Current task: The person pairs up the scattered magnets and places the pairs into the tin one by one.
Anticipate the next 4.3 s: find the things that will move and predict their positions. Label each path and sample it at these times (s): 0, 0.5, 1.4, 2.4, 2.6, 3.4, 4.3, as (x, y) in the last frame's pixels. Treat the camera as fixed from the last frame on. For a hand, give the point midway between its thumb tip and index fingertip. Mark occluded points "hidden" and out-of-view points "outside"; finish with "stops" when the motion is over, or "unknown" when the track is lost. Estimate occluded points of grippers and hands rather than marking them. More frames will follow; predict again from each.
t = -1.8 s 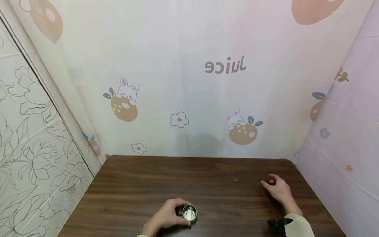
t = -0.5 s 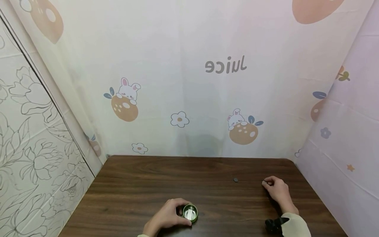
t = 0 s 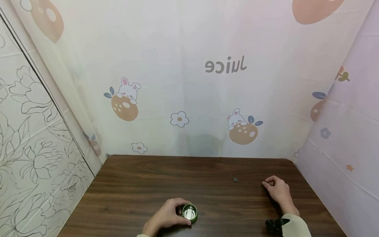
left hand: (197, 216) (198, 215) (225, 183) (240, 178) (241, 178) (246, 185) (245, 185)

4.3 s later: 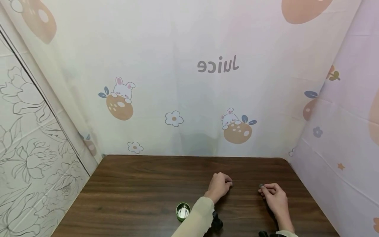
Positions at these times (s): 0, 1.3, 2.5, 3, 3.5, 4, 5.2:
dark grey disc magnet: (261, 186) (255, 187) (245, 190) (237, 190) (235, 190) (233, 191) (231, 192)
dark grey disc magnet: (231, 182) (228, 189) (227, 189) (227, 189) (228, 189) stops
left hand: (239, 184) (234, 190) stops
right hand: (269, 188) (262, 188) (250, 191) (245, 192) (243, 192) (241, 193) (238, 193)

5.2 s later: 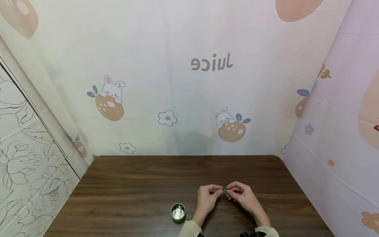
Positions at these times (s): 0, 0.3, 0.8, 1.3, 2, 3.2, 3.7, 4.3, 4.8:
left hand: (229, 191) (229, 191) (229, 191) (229, 191) (224, 181) (174, 184) (176, 194) (182, 210) (185, 215)

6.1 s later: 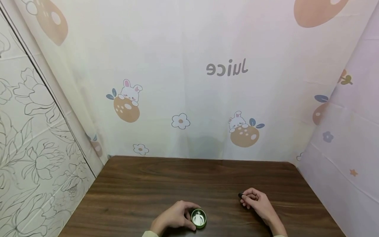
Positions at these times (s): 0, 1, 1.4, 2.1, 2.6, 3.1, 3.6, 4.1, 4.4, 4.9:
dark grey disc magnet: (240, 196) (240, 196) (239, 195) (236, 196) (232, 197) (227, 198) (222, 200) (217, 203) (214, 205) (211, 207)
dark grey disc magnet: (240, 195) (239, 195) (239, 195) (234, 195) (231, 196) (226, 197) (221, 200) (216, 202) (213, 204) (210, 207)
right hand: (248, 197) (248, 198) (247, 197) (243, 198) (239, 199) (235, 201) (229, 203) (225, 205) (222, 207) (218, 208)

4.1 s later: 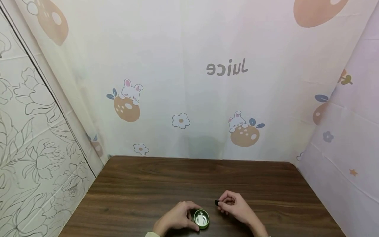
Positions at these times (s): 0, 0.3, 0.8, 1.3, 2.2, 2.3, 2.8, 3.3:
dark grey disc magnet: (217, 203) (214, 205) (211, 207) (208, 208) (205, 211) (205, 212) (204, 213) (202, 222)
dark grey disc magnet: (216, 202) (213, 204) (210, 207) (208, 208) (205, 211) (205, 212) (203, 213) (202, 222)
right hand: (225, 205) (222, 207) (219, 208) (216, 210) (213, 213) stops

